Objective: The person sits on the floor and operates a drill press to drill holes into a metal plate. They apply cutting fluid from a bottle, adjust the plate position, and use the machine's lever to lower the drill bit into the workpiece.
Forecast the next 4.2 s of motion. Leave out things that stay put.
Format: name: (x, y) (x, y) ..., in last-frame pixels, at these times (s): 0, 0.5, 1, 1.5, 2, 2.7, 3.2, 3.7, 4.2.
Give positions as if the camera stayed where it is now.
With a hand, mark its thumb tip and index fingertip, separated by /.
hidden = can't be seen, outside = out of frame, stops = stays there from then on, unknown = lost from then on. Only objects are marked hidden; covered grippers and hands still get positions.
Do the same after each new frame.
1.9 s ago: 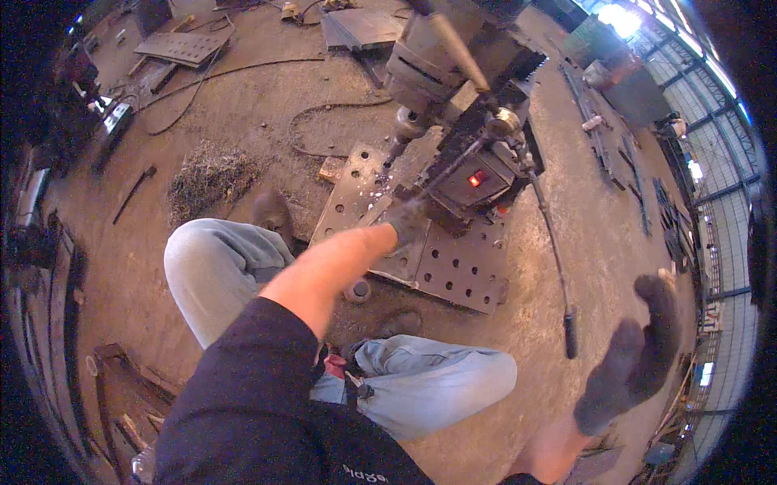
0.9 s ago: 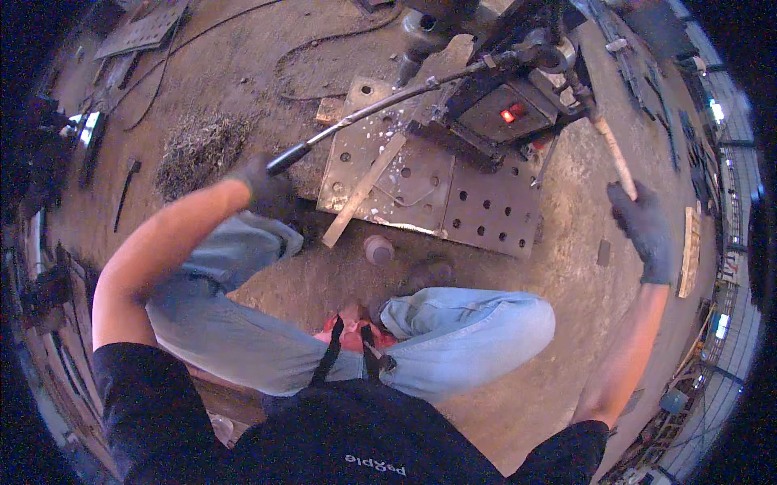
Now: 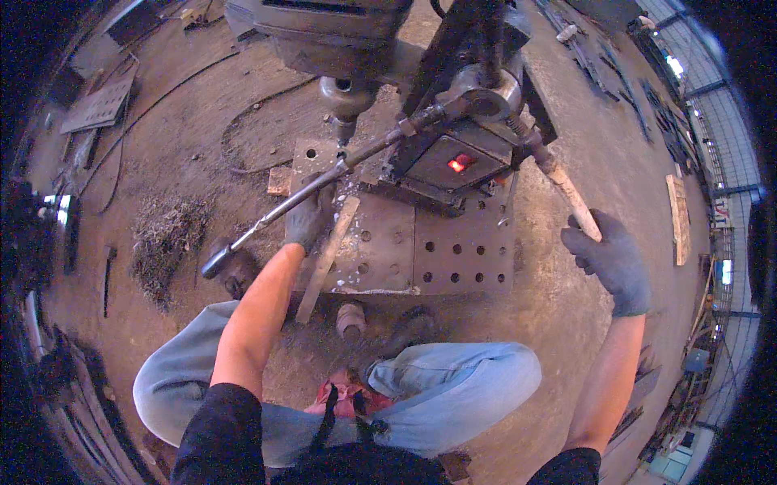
three-spoke drill feed handle: (486, 97) (482, 104) (486, 114) (492, 108) (490, 81) (508, 87) (508, 84) (478, 79) (472, 87)
flat tan strip: (328, 258) (328, 258) (328, 258) (328, 258) (325, 260) (325, 220) (293, 228) (343, 246) (343, 246)
left hand: (332, 185)/(321, 180) (339, 164)/(327, 156) (340, 175)/(329, 171) (330, 166)/(320, 167) (371, 251)/(359, 235) (332, 230)/(324, 230) (305, 217)/(297, 219) (173, 236)/(174, 235) unknown
right hand: (566, 233)/(574, 229) (563, 238)/(575, 230) (568, 243)/(579, 233) (567, 243)/(577, 230) (568, 225)/(577, 215) (572, 228)/(580, 220) (580, 226)/(595, 212) (632, 197)/(650, 196) (651, 193)/(671, 182)

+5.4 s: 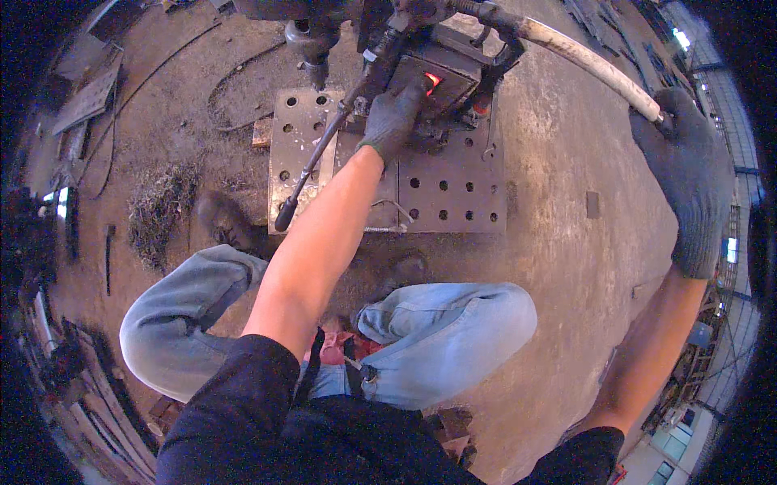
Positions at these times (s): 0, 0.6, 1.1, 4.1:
three-spoke drill feed handle: (420, 8) (427, 17) (420, 3) (554, 85)
right hand: (641, 116)/(659, 106) (638, 103)/(658, 97) (640, 129)/(665, 133) unknown

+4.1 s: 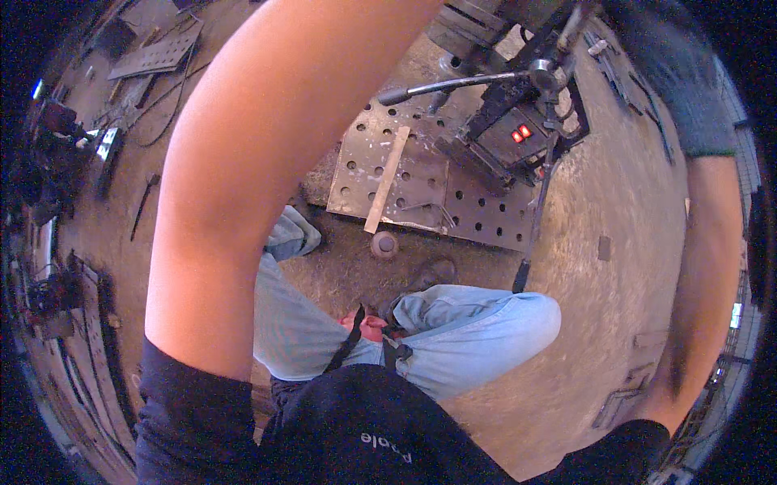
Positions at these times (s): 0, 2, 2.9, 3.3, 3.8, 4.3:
three-spoke drill feed handle: (546, 76) (511, 62) (512, 55) (516, 53) (515, 60) (502, 58)
right hand: (605, 1)/outside (698, 110)/(700, 64) (634, 156)/(655, 154) (618, 162)/(639, 163) (613, 166)/(633, 167) (657, 136)/(673, 125)

